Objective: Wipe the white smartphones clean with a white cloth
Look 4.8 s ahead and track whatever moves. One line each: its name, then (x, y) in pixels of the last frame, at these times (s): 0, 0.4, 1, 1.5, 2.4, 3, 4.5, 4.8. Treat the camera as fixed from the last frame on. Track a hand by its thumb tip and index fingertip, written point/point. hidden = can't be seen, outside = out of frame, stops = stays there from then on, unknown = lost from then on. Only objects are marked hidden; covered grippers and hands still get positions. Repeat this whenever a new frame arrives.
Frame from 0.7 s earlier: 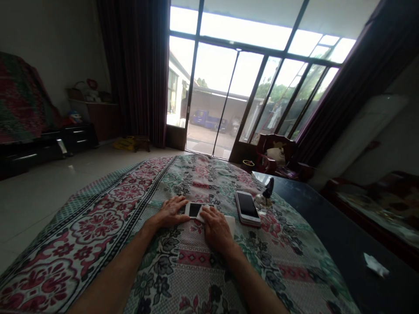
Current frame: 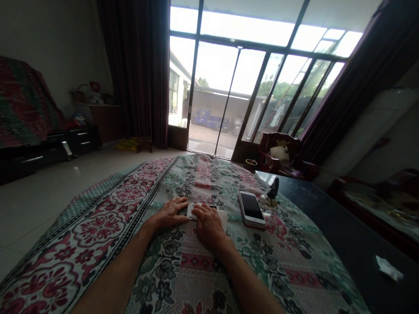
white cloth: (210, 216) (208, 214) (202, 213) (202, 214) (205, 210) (219, 214) (206, 205) (205, 205)
right hand: (198, 217)/(190, 215) (195, 217)/(188, 214) (203, 209)/(197, 205) (202, 215)/(199, 213) (193, 217)/(188, 209) (210, 218)/(204, 211) (197, 209)/(191, 204) (196, 209)/(189, 203)

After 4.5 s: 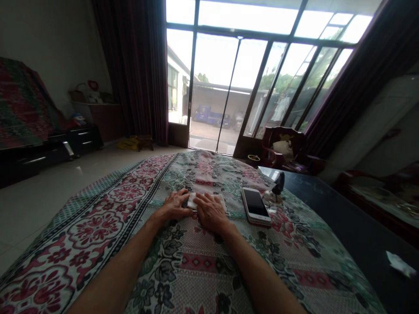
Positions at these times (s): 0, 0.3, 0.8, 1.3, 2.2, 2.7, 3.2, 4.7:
white cloth: (208, 202) (206, 202) (217, 205) (218, 205) (219, 206) (221, 201) (224, 212) (223, 209)
right hand: (198, 206)/(192, 201) (197, 207)/(190, 200) (208, 208)/(200, 203) (208, 206)/(200, 202) (205, 208)/(200, 204) (208, 197)/(204, 196) (213, 215)/(207, 207) (209, 209)/(204, 203)

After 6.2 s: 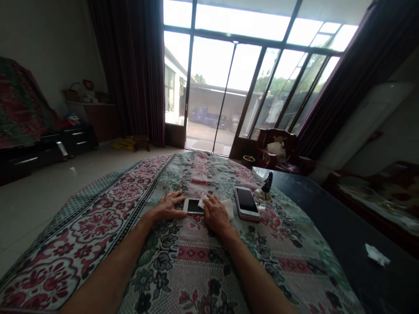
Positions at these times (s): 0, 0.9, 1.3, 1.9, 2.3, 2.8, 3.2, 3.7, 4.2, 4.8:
white cloth: (217, 208) (221, 211) (219, 210) (203, 206) (204, 207) (200, 201) (197, 201) (198, 206) (200, 206) (204, 205)
left hand: (186, 215)/(186, 199) (186, 214)/(186, 196) (188, 214)/(189, 198) (188, 214)/(188, 197) (190, 211)/(190, 195) (190, 205)/(190, 197) (187, 201)/(187, 202) (186, 204)/(187, 197) (186, 209)/(184, 196) (189, 213)/(189, 197)
right hand: (205, 207)/(201, 201) (209, 210)/(205, 203) (217, 218)/(207, 204) (212, 208)/(207, 192) (218, 204)/(219, 197) (215, 194)/(213, 189) (209, 202)/(205, 190) (202, 210)/(200, 202) (192, 215)/(191, 207) (194, 211)/(191, 203)

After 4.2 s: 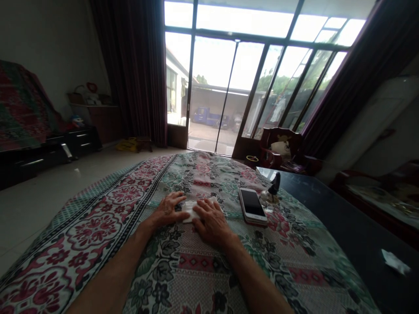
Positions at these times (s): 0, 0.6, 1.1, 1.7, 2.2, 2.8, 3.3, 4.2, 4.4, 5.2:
white cloth: (202, 209) (207, 208) (212, 209) (206, 208) (219, 213) (207, 208) (216, 209) (209, 209) (214, 208) (200, 205)
right hand: (195, 220)/(193, 210) (196, 214)/(193, 206) (200, 213)/(193, 206) (194, 213)/(187, 208) (207, 213)/(199, 209) (195, 212)/(188, 209) (210, 212)/(201, 206) (199, 213)/(191, 207) (209, 213)/(200, 207) (188, 216)/(181, 211)

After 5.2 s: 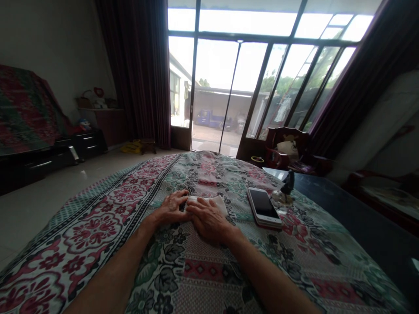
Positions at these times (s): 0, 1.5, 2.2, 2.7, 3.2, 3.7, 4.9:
white cloth: (207, 206) (226, 208) (209, 206) (206, 208) (204, 208) (204, 208) (209, 209)
right hand: (193, 217)/(186, 212) (211, 208)/(203, 212) (193, 218)/(186, 213) (202, 210)/(197, 205) (202, 210)/(196, 205) (200, 218)/(198, 207) (194, 218)/(189, 207)

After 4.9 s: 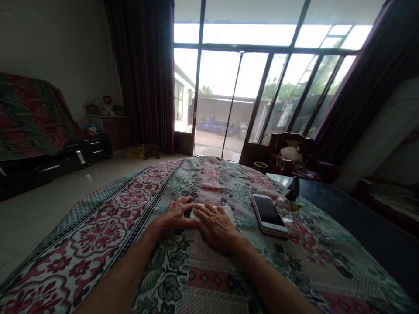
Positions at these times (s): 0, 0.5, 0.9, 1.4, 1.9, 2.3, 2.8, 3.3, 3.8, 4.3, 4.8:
white cloth: (213, 215) (220, 216) (226, 217) (213, 216) (212, 215) (211, 216) (210, 213) (211, 214) (228, 216) (219, 215) (225, 217)
right hand: (198, 224)/(192, 213) (208, 227)/(200, 217) (212, 225)/(205, 215) (196, 224)/(190, 213) (196, 222)/(191, 215) (199, 219)/(194, 215) (203, 220)/(196, 217) (202, 222)/(194, 215) (215, 217)/(209, 216) (203, 219)/(196, 215) (207, 218)/(201, 216)

